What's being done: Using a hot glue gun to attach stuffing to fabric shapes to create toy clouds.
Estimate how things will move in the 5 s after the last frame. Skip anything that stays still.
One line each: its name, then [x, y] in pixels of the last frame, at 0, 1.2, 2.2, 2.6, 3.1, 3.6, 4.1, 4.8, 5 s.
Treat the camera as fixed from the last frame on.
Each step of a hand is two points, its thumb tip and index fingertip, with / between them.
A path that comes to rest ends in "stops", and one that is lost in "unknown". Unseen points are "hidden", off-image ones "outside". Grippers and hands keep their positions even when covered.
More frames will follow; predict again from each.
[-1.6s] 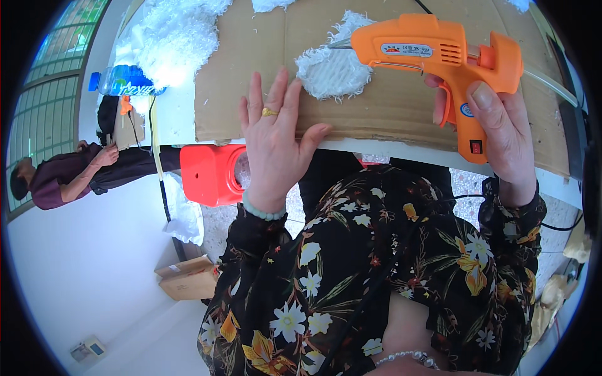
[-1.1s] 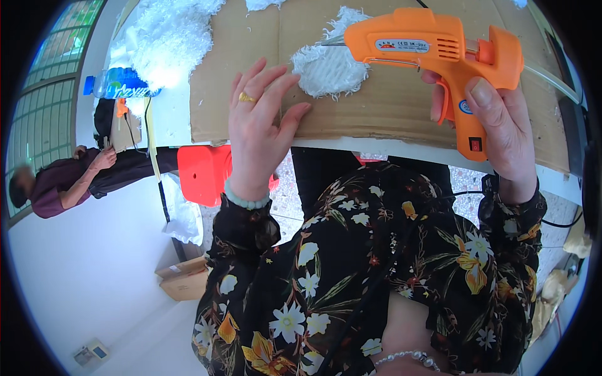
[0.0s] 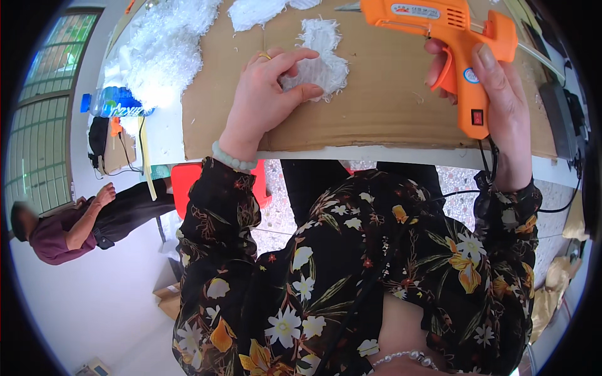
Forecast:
orange hot glue gun: [450, 33] [448, 53] [398, 71] [386, 77] stops
fluffy white cloud-shaped fabric piece: [321, 62] [300, 66] [313, 46] [299, 43] outside hidden hidden hidden hidden
left hand: [314, 91]/[315, 59] [278, 33]/[272, 28] [325, 70]/[313, 19] [301, 61]/[300, 7] outside [156, 4]/[152, 5] [200, 23]/[188, 14] [198, 49]/[202, 29] [257, 125]/[263, 117]
right hand: [483, 47]/[436, 35] [452, 79]/[442, 73] [427, 91]/[415, 52] [453, 113]/[444, 59] [498, 140]/[498, 117] [501, 152]/[501, 128] [501, 138]/[498, 116] [492, 126]/[489, 110] [488, 120]/[484, 105]

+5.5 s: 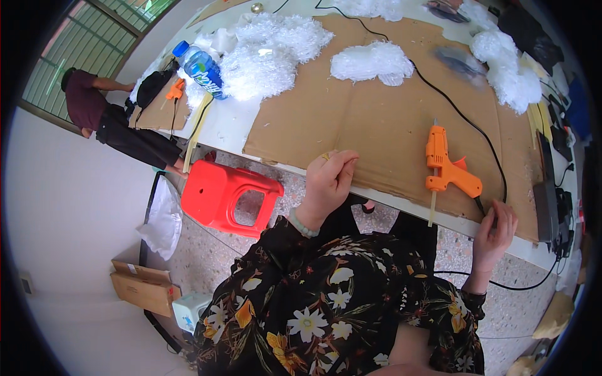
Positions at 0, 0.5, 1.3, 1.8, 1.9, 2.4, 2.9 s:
left hand: [353, 160]/[354, 157] [270, 79]/[268, 68] [288, 61]/[271, 43] [214, 56]/[212, 47] [215, 60]/[213, 48] [224, 57]/[230, 39] [228, 61]/[237, 45]

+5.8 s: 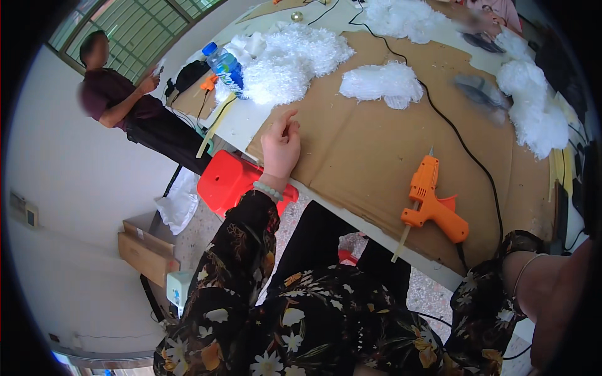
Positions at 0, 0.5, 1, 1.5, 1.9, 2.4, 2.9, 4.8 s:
fluffy white cloud-shaped fabric piece: [158, 70] [158, 70] [150, 150] [198, 130] [335, 155] [356, 117] [345, 136] [370, 169]
left hand: [295, 120]/[297, 109] [185, 127]/[194, 130] [158, 146]/[165, 147] [227, 135]/[231, 129] [317, 136]/[325, 127] [322, 120]/[336, 113] [334, 125]/[342, 127] [350, 135]/[361, 140]

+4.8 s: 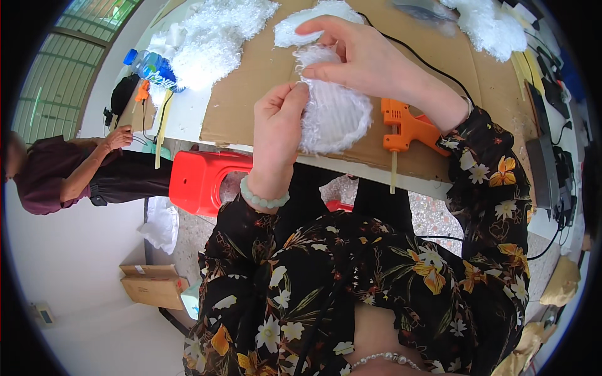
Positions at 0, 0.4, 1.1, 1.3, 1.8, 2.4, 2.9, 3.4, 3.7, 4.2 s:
fluffy white cloud-shaped fabric piece: [331, 105] [326, 105] [315, 95] [315, 95] [304, 62] [285, 72] [301, 82] [303, 72] [193, 79] [155, 136]
left hand: [298, 83]/[311, 84] [300, 84]/[311, 85] [301, 93]/[301, 87] [297, 95]/[298, 89] [282, 98]/[289, 95] [263, 91]/[266, 72] [261, 81]/[272, 82] [278, 86]/[285, 83] [200, 101]/[198, 98] [163, 152]/[161, 151]
right hand: [313, 52]/[321, 50] [318, 47]/[322, 50] [320, 52]/[318, 50] [319, 48]/[323, 51] [334, 23]/[334, 26] [329, 32]/[321, 24] [329, 37]/[319, 26] [336, 30]/[328, 19] [325, 25]/[312, 3] [344, 29]/[331, 13]

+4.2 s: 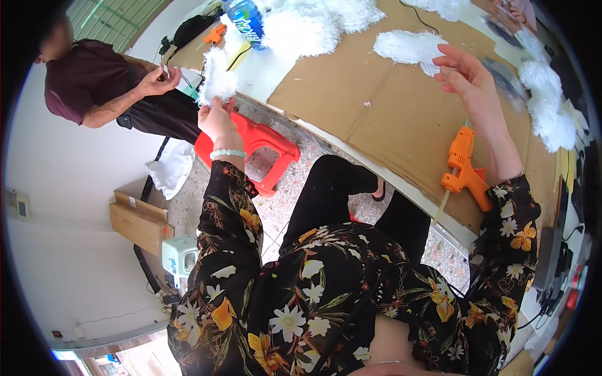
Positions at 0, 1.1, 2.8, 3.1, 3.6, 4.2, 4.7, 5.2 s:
fluffy white cloud-shaped fabric piece: [217, 78] [158, 24] hidden hidden hidden hidden hidden hidden
fluffy white cloud-shaped fabric piece: hidden hidden [416, 88] [417, 94] [415, 102] [417, 105] [418, 112] [421, 111]
left hand: [216, 98]/[214, 95] [294, 24]/[293, 16] [410, 64]/[405, 65] [408, 49]/[410, 54] [404, 50]/[404, 51] [406, 56]/[411, 60] [411, 65]/[412, 65] [409, 56]/[413, 63]
right hand: [446, 67]/[438, 47] [459, 64]/[452, 47] [432, 82]/[430, 85] [429, 86]/[427, 88] [426, 92]/[426, 95] [428, 96]/[426, 97] [426, 89]/[424, 90] [430, 74]/[426, 88]

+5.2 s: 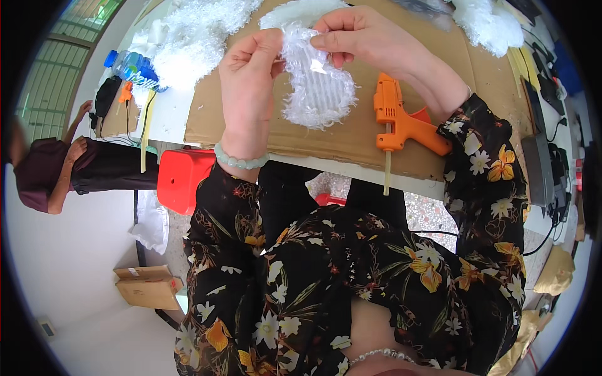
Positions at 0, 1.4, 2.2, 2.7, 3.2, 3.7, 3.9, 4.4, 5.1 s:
orange hot glue gun: [397, 118] [397, 118] [397, 118] [397, 118] [397, 118] [397, 118] [397, 118] [394, 118] [364, 63]
fluffy white cloud-shaped fabric piece: [315, 81] [294, 30] [285, 24] [281, 29] [285, 28] [279, 39] [278, 47] [290, 77] [298, 89]
left hand: [274, 31]/[284, 36] [285, 74]/[291, 76] [261, 70]/[271, 65] [278, 71]/[287, 63] [280, 67]/[286, 60] [275, 77]/[281, 69] [259, 71]/[262, 67] [245, 92]/[246, 73] [269, 129]/[275, 116]
right hand: [307, 37]/[312, 53] [308, 36]/[317, 37] [302, 27]/[311, 32] [297, 38]/[309, 39] [301, 28]/[306, 33] [300, 45]/[309, 43] [315, 52]/[315, 26] [422, 149]/[413, 109] [414, 82]/[382, 95]

